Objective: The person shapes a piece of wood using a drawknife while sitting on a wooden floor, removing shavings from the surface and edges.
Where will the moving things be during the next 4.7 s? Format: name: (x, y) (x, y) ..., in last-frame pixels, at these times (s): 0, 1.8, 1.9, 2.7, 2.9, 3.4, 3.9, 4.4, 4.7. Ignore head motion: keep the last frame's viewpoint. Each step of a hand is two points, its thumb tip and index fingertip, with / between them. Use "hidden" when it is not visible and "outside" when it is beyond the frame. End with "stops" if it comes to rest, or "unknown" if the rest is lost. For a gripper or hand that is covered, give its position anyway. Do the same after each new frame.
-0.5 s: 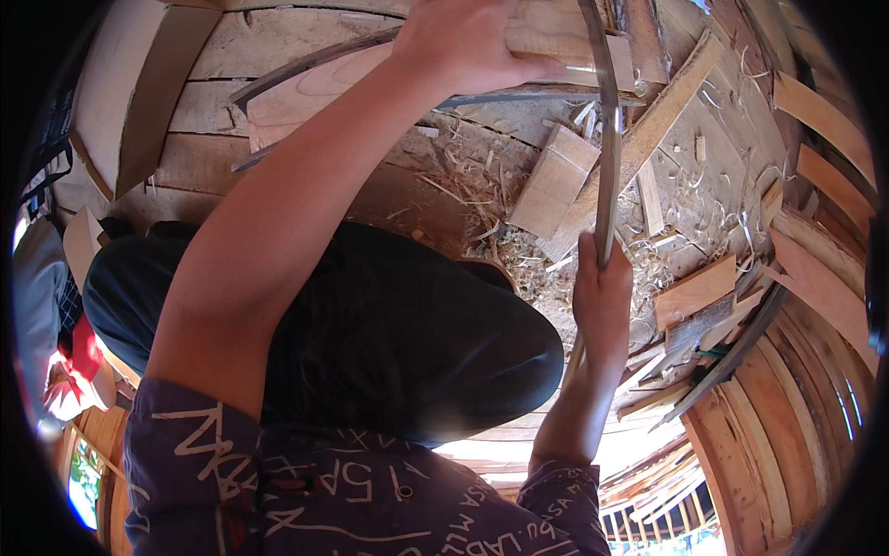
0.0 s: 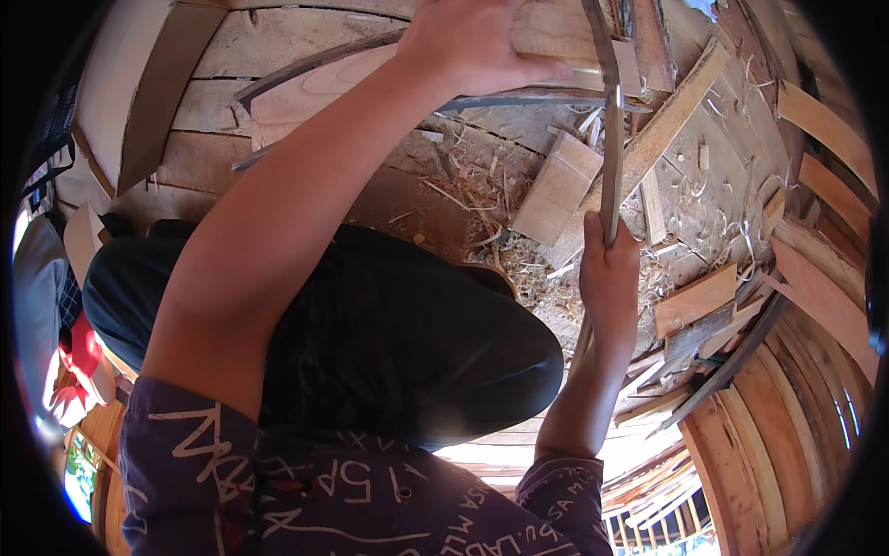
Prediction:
hand saw with long wooden handle: (613, 118) (618, 172) (617, 167) (615, 139) (621, 228) (609, 106) (621, 142) (608, 101) (611, 106)
left hand: (561, 69)/outside (569, 72)/(524, 4) (566, 72)/(523, 4) (570, 65)/(524, 4) (568, 53)/outside (566, 65)/(527, 5) (566, 86)/(536, 13) (570, 65)/(527, 2) (568, 57)/outside
right hand: (593, 230)/(590, 246) (586, 264)/(581, 274) (585, 268)/(580, 278) (591, 243)/(583, 256) (580, 306)/(575, 310) (585, 211)/(581, 238) (591, 250)/(584, 262) (588, 221)/(584, 243) (582, 214)/(575, 234)

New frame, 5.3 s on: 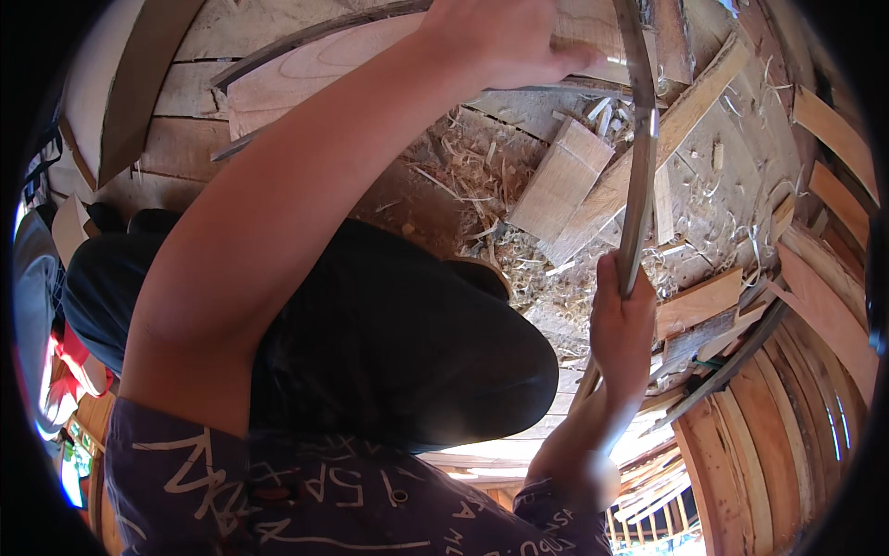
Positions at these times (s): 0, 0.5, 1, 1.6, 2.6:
hand saw with long wooden handle: (645, 142) (641, 93) (648, 176) (633, 209) (639, 223)
left hand: (585, 42)/outside (587, 52)/outside (595, 61)/outside (585, 48)/outside (591, 42)/outside
right hand: (606, 253)/(597, 271) (605, 218)/(596, 237) (595, 287)/(585, 300) (578, 309)/(568, 329) (586, 324)/(574, 338)

